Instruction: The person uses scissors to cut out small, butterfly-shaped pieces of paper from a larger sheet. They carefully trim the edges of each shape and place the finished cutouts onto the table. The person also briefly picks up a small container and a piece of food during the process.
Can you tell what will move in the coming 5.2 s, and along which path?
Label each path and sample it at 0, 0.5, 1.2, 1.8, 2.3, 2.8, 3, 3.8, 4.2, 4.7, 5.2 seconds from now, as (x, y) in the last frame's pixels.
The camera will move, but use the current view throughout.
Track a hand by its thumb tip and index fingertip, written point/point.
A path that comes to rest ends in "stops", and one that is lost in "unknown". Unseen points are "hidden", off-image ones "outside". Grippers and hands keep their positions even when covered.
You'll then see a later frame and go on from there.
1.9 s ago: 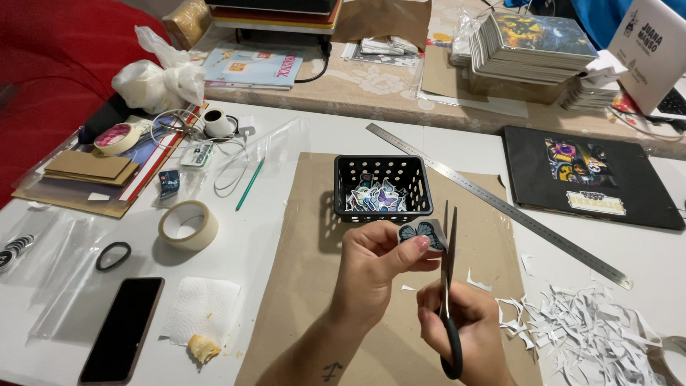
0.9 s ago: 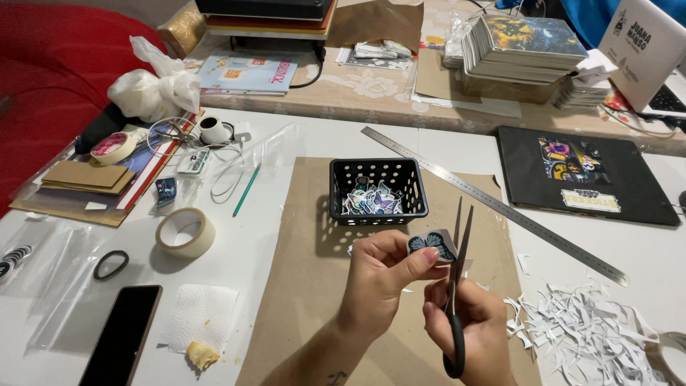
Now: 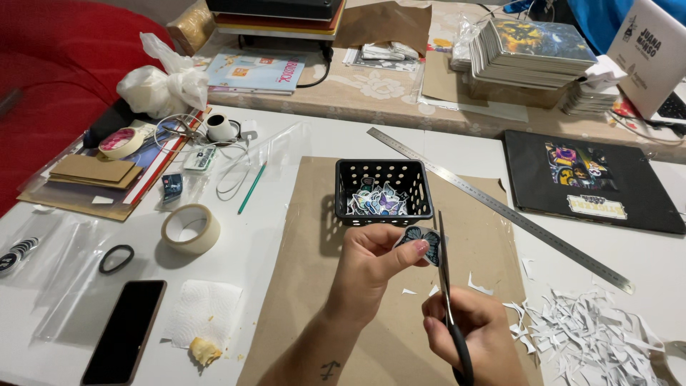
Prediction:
dark teal butterfly sticker: (420, 243) (427, 254) (440, 260) (436, 261) (429, 254) (427, 247) (437, 244) (441, 251) (439, 249) (435, 251) (437, 259)
left hand: (426, 245)/(427, 249) (434, 256)/(434, 256) (446, 265)/(443, 271) (442, 266)/(444, 265) (435, 253)/(430, 261) (431, 246)/(425, 255) (434, 249)/(437, 244) (443, 258)/(442, 258) (437, 254)/(437, 253) (433, 255)/(432, 251) (436, 265)/(437, 260)
right hand: (428, 324)/(436, 327) (428, 315)/(441, 323) (432, 305)/(442, 313) (436, 309)/(443, 313) (435, 315)/(441, 319) (433, 319)/(437, 320) (435, 315)/(443, 318) (440, 315)/(447, 319) (440, 319)/(445, 321) (440, 325)/(441, 326) (435, 325)/(438, 322)

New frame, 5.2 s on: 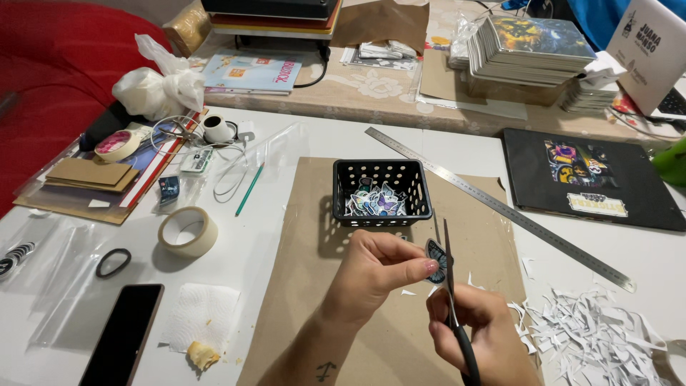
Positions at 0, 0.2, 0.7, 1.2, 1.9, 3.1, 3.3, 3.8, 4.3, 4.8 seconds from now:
black-handled scissors: (451, 306) (452, 305) (459, 300) (461, 298) (477, 291) (516, 333) (466, 342) (437, 338) stops
dark teal butterfly sticker: (436, 261) (437, 261) (442, 274) (443, 276) (451, 280) (379, 191) hidden hidden hidden hidden
left hand: (435, 267)/(436, 262) (438, 267)/(437, 264) (450, 284)/(455, 280) (452, 285)/(451, 292) (457, 287)/(455, 287) (380, 194)/(383, 195) (378, 197)/(378, 175) (371, 261)/(366, 250) stops
right hand: (435, 327)/(438, 324) (436, 325)/(438, 324) (440, 319)/(445, 326) (440, 316)/(449, 325) (450, 299)/(454, 301) (490, 347)/(507, 331) (445, 367)/(468, 335) (486, 345)/(495, 319) outside outside

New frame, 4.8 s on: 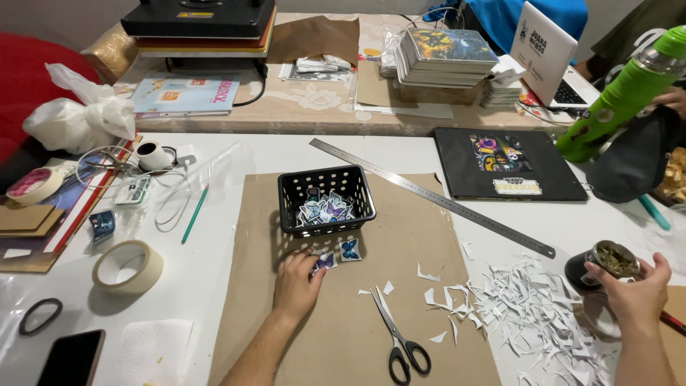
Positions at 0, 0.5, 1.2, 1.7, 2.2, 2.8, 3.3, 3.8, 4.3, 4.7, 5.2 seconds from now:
purple butterfly sticker: (324, 262) (317, 258) (312, 252) (313, 250) (316, 250) (317, 252) stops
black mate cup with metal straw: (600, 267) (613, 252) (421, 347) outside (383, 379) (411, 341) (410, 363) (405, 356) (395, 365) (387, 354) (376, 358)
left hand: (324, 270)/(319, 256) (319, 263)/(313, 248) (310, 255)/(305, 246) (311, 256)/(308, 247) (315, 255)/(313, 253) (320, 261)/(318, 257) (320, 261)/(320, 258) (317, 260)/(319, 254) stops
right hand: (589, 263)/(659, 257) (600, 243)/(620, 230) outside/(445, 274) outside/(416, 339) outside/(431, 336) (448, 361)/(457, 299) (476, 352)/(430, 350) (458, 331)/(412, 335) (439, 332)/(385, 364) (430, 361)/(396, 346) (400, 367)/(397, 372)

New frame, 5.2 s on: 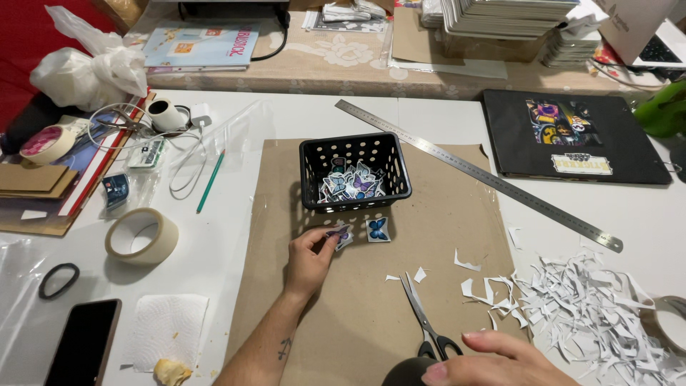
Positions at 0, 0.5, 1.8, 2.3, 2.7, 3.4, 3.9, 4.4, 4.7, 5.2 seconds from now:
black-handled scissors: (423, 322) (423, 322) (426, 317) (434, 312) (435, 318) (478, 263) (492, 266) (431, 312) stops
purple butterfly sticker: (339, 234) (341, 234) (334, 230) (340, 232) (347, 233) (424, 254) (406, 269) (406, 275) stops
black mate cup with metal straw: (413, 375) (554, 253) (559, 210) stops
left hand: (337, 237)/(339, 228) (339, 238)/(341, 230) (335, 234)/(336, 227) (335, 235)/(339, 239) (344, 240)/(345, 233) (422, 266)/(423, 265) (423, 284)/(427, 282) (416, 286)/(425, 278) (423, 292)/(430, 297) (423, 291)/(432, 289)
right hand: outside (552, 290)/(605, 192) (426, 352)/(432, 311) (437, 353)/(439, 315) (416, 348)/(430, 324) (430, 277)/(455, 283) (435, 280)/(462, 281) (392, 345)/(401, 348) (396, 328)/(407, 343) (391, 321)/(404, 337)

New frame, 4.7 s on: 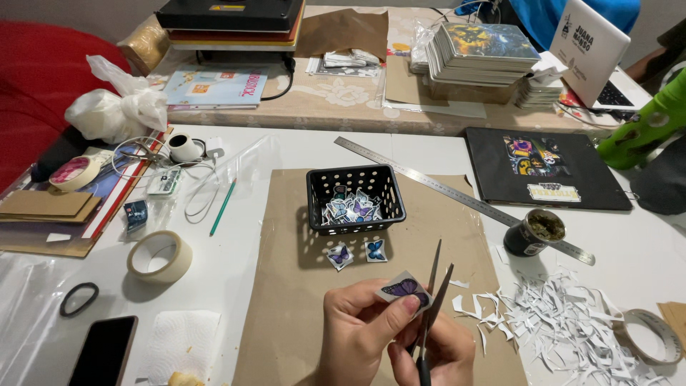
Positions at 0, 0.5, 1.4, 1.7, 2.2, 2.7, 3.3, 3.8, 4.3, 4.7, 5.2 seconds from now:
black-handled scissors: (424, 324) (425, 322) (429, 330) (430, 331) (436, 333) (439, 337) (443, 343) (439, 345) stops
purple butterfly sticker: (405, 291) (405, 289) (406, 294) (409, 295) (418, 295) (424, 297) (432, 310) (430, 308) (430, 316) stops
left hand: (417, 299)/(424, 304) (418, 299)/(425, 297) (418, 305)/(421, 309) (419, 306)/(421, 308) (424, 305)/(423, 313) (425, 307)/(428, 308) (433, 322)/(431, 323) (425, 311)/(425, 313) (424, 320)/(426, 320) (426, 321)/(425, 331) (432, 328)/(426, 349)
right hand: (395, 334)/(405, 348) (391, 328)/(402, 342) (403, 355)/(409, 364) (406, 358)/(416, 368) (411, 360)/(422, 375) (411, 362)/(423, 378) (414, 363)/(410, 340) (413, 375)/(430, 385) (410, 377)/(426, 384) (408, 374)/(423, 383) (407, 369)/(426, 381)

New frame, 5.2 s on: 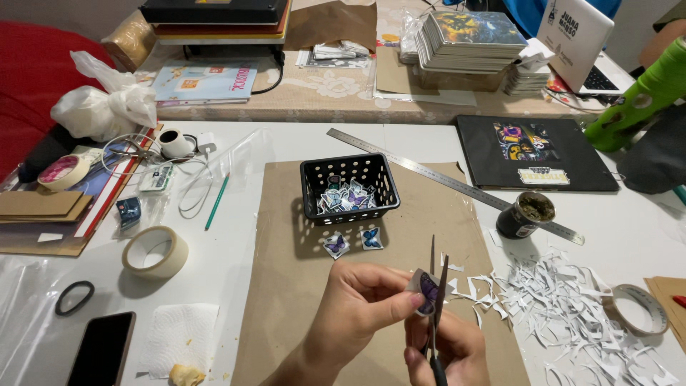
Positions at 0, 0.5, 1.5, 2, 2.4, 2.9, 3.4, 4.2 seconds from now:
purple butterfly sticker: (424, 292) (426, 295) (423, 308) (425, 305) (425, 302) (421, 294) (414, 288) (416, 284)
left hand: (428, 300)/(423, 320) (429, 309)/(426, 316) (437, 333)/(430, 326) (429, 320)/(424, 316) (429, 316)/(424, 317) (419, 306)/(421, 298) (409, 292)/(411, 287) (429, 288)/(421, 321)
right hand: (405, 344)/(424, 356) (410, 341)/(423, 354) (412, 349)/(408, 347) (416, 356)/(432, 365) (419, 358)/(432, 365) (416, 358)/(430, 362) (415, 362)/(428, 368) (403, 340)/(419, 353)

